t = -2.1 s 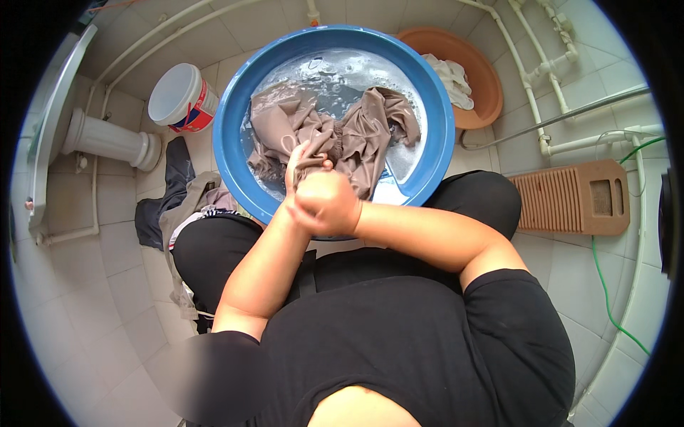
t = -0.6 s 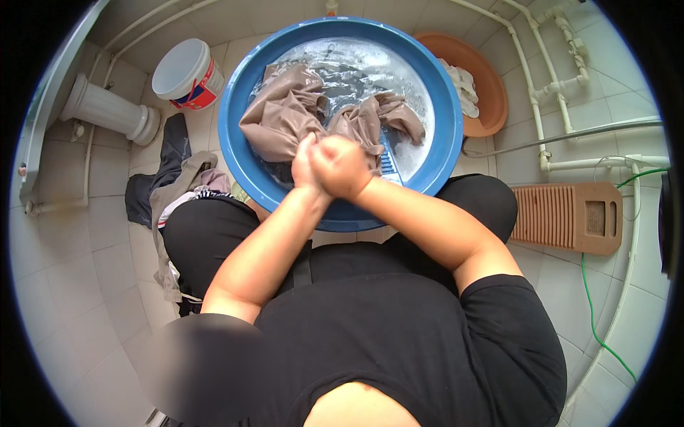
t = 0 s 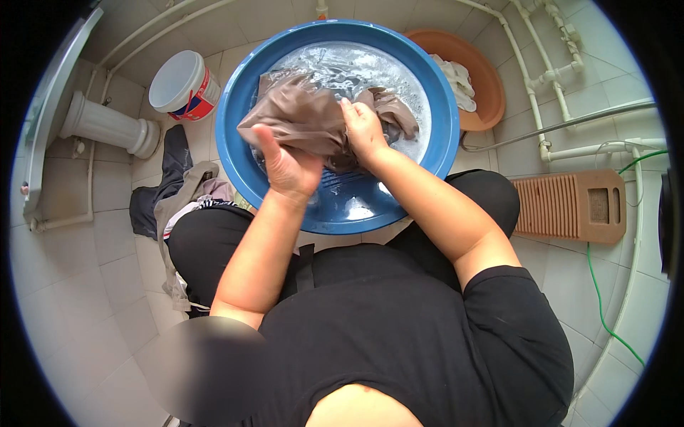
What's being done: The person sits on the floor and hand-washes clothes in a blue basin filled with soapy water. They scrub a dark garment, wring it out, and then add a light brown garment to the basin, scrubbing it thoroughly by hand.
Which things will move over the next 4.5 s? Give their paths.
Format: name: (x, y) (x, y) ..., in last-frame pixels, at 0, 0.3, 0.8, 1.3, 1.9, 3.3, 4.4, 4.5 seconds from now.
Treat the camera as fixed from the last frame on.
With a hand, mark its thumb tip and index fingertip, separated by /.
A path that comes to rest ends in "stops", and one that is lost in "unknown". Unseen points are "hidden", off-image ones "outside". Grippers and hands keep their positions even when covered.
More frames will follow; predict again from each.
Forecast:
light brown garment: (315, 120) (312, 120) (298, 126) (310, 126) (295, 125) (299, 119) (291, 124) (290, 125)
left hand: (267, 127)/(303, 100) (255, 109)/(274, 95) (302, 132)/(316, 134) (255, 109)/(275, 102) (335, 148)/(319, 141) (298, 122)/(308, 118) (308, 128)/(328, 124) (305, 124)/(325, 119)
right hand: (343, 102)/(340, 119) (319, 155)/(320, 143) (308, 170)/(321, 171) (328, 112)/(334, 112) (360, 107)/(367, 99) (360, 138)/(362, 105) (323, 132)/(327, 117) (331, 124)/(337, 108)

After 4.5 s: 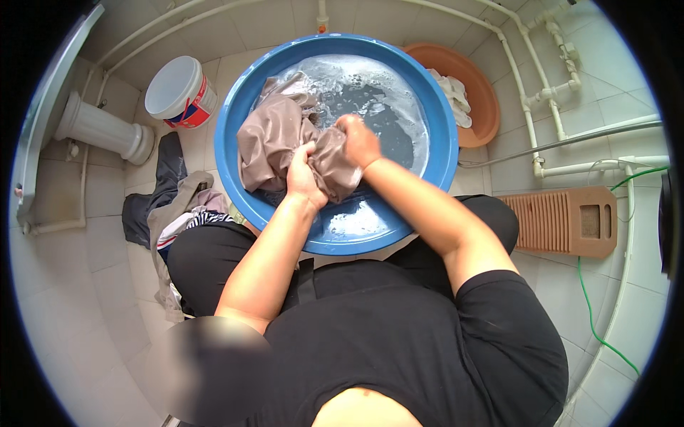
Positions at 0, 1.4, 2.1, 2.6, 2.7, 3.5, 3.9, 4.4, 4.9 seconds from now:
light brown garment: (291, 141) (288, 132) (280, 141) (280, 139) (281, 139) (277, 144) (280, 142) stops
left hand: (306, 141)/(327, 137) (316, 143)/(329, 145) (311, 152)/(332, 148) (310, 161)/(324, 160) (309, 153)/(327, 148) (295, 141)/(316, 151) (311, 147)/(322, 155) (312, 149)/(327, 146) (282, 135)/(322, 131)
right hand: (332, 141)/(338, 125) (359, 140)/(350, 130) (315, 156)/(324, 163) (292, 182)/(307, 189) (306, 162)/(321, 167) (300, 223)/(301, 212) (304, 197)/(312, 195) (315, 178)/(323, 176) (325, 158)/(313, 141)

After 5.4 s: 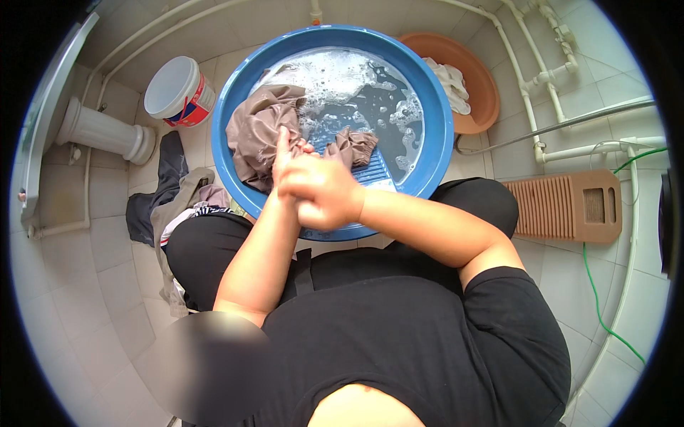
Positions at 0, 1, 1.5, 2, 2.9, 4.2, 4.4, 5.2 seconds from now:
light brown garment: (276, 130) (283, 134) (288, 129) (285, 122) (285, 130) (296, 141) (304, 136) (297, 125)
left hand: (280, 131)/(300, 140) (304, 131)/(317, 129) (287, 126)/(291, 122) (267, 117)/(291, 107) (295, 135)/(314, 140) (222, 126)/(266, 100) (261, 123)/(278, 136) (306, 125)/(320, 119)
right hand: (301, 199)/(292, 186) (320, 126)/(329, 136) (383, 86)/(368, 86) (336, 144)/(334, 113) (293, 178)/(303, 178) (327, 169)/(320, 153) (331, 139)/(327, 126) (325, 117)/(334, 127)

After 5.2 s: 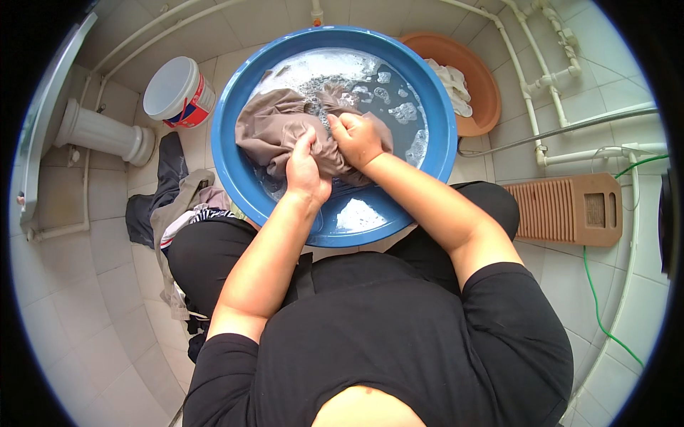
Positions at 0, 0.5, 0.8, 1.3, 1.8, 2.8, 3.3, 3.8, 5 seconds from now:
left hand: (307, 130)/(320, 124) (286, 133)/(292, 132) (297, 126)/(313, 120) (288, 120)/(296, 117) (292, 123)/(306, 120) (308, 130)/(327, 128) (298, 132)/(304, 129) (296, 136)/(314, 126) (276, 134)/(294, 124)
right hand: (326, 122)/(335, 132) (349, 124)/(361, 108) (335, 115)/(330, 104) (338, 119)/(349, 101) (345, 128)/(347, 109) (328, 134)/(335, 121) (358, 123)/(357, 111) (306, 149)/(316, 151) (341, 140)/(343, 109)

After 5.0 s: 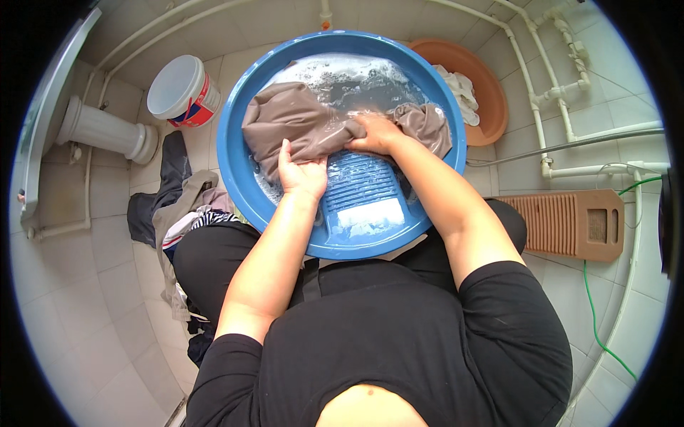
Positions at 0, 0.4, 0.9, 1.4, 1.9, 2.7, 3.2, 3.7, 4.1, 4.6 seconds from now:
light brown garment: (310, 126) (311, 122) (321, 130) (324, 133) (308, 133) (313, 141) (316, 141) (312, 142) (302, 133) (306, 138)
left hand: (284, 141)/(302, 131) (292, 131)/(317, 127) (316, 138)/(334, 142) (310, 155)/(330, 155) (240, 139)/(258, 122) (302, 146)/(321, 141) (301, 149)/(320, 157) (274, 134)/(292, 119) (301, 143)/(321, 144) (311, 152)/(328, 151)
right hand: (349, 149)/(352, 116) (352, 136)/(347, 117) (319, 145)/(325, 151) (305, 167)/(316, 175) (358, 155)/(352, 131) (306, 195)/(304, 177) (303, 193)/(302, 181) (369, 152)/(371, 127) (304, 184)/(309, 175) (307, 172)/(318, 170)

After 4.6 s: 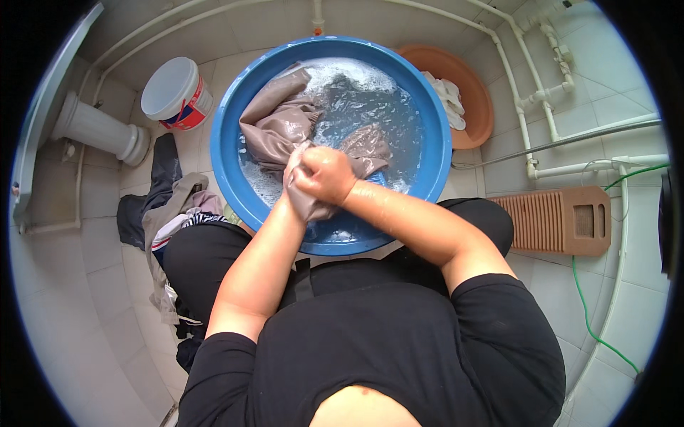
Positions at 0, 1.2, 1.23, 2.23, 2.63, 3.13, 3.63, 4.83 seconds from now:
light brown garment: (299, 137) (319, 150) (317, 151) (323, 163) (326, 178) (336, 174) (327, 177) (321, 166)
left hand: (303, 150)/(320, 150) (315, 144)/(317, 141) (317, 145)/(321, 140) (262, 136)/(272, 136) (267, 116)/(293, 115) (302, 143)/(308, 142) (272, 133)/(287, 132) (266, 125)/(268, 134)
right hand: (300, 169)/(311, 167) (319, 220)/(316, 214) (316, 201)/(314, 199) (331, 127)/(331, 103) (294, 152)/(282, 133) (298, 151)/(302, 151) (322, 131)/(325, 117) (327, 98)/(344, 91)

